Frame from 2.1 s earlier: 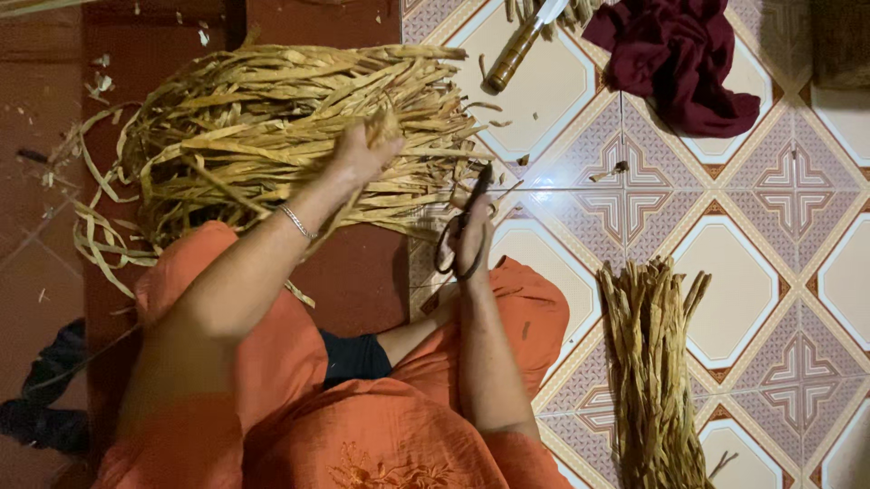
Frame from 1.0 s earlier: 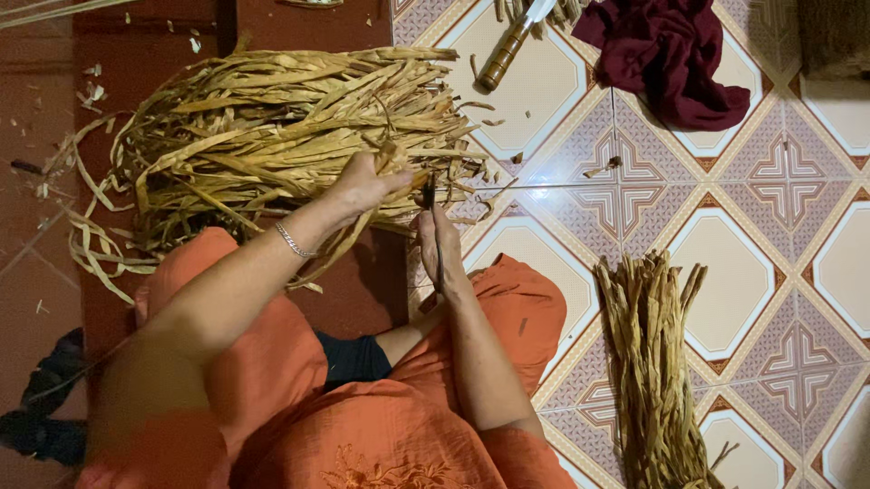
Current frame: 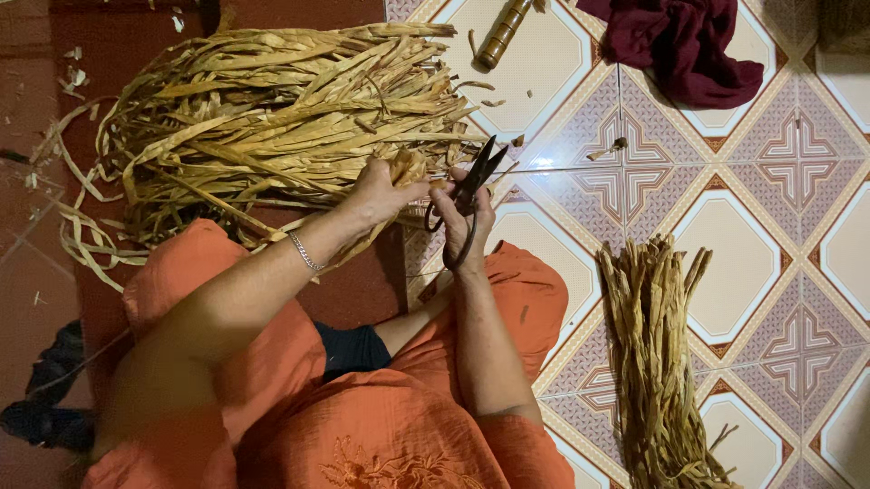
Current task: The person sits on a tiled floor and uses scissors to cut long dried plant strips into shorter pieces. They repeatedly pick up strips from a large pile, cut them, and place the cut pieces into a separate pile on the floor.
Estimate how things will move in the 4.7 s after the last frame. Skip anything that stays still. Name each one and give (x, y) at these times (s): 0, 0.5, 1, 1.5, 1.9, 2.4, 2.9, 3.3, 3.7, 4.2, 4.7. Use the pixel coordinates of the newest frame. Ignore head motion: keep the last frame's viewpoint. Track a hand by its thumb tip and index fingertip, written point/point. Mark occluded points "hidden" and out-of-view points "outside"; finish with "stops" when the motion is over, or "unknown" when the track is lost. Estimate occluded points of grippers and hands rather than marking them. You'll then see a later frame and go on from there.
black metal scissors: (464, 194) (464, 195) (431, 204) (432, 207) (455, 194) (444, 200) (471, 189) (459, 195) (450, 196) (433, 203) (462, 206)
handful of long dried plant strips: (370, 235) (371, 236) (369, 226) (374, 225) (364, 242) (299, 142) (360, 240) (363, 219) stops
left hand: (428, 188)/(414, 188) (434, 187)/(428, 184) (418, 171)/(409, 174) (422, 169)/(418, 165) (429, 193)/(409, 193) (348, 111)/(358, 104) (414, 200)/(406, 191) (410, 157)/(402, 166) (418, 167)/(408, 160) stops
right hand: (437, 193)/(455, 172) (442, 191)/(453, 173) (423, 198)/(422, 182) (429, 200)/(418, 203) (467, 186)/(437, 193) (429, 190)/(434, 190) (452, 183)/(464, 170) (436, 193)/(449, 175) (435, 186)/(437, 170) (428, 196)/(425, 183) (477, 186)/(446, 184)

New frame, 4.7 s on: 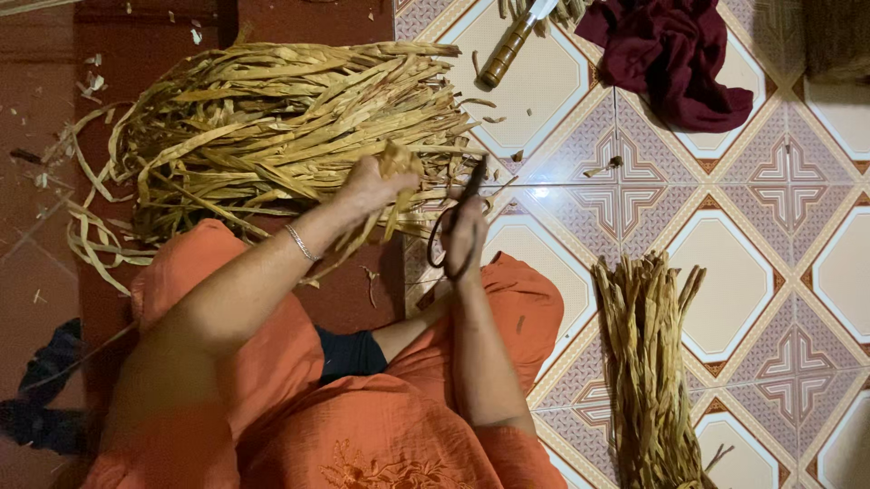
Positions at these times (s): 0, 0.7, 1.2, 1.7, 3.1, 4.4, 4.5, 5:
black metal scissors: (461, 217) (466, 209) (483, 203) (471, 207) (425, 223) (407, 247) stops
handful of long dried plant strips: (364, 231) (341, 139) (350, 233) (366, 242) (359, 225) (428, 222) (438, 233) (434, 257)
left hand: (414, 177)/(411, 173) (389, 126)/(389, 123) (412, 190)/(405, 187) (435, 201)/(427, 195) (414, 156)/(411, 160) (466, 293)/(457, 296) (432, 272)/(439, 276) (378, 225)/(405, 220)
right hand: (476, 199)/(446, 196) (490, 191)/(454, 190) (458, 194)/(473, 179) (445, 201)/(460, 182) (411, 228)/(430, 196) (524, 245)/(514, 230) (515, 261)/(516, 241) (535, 280)/(530, 275)

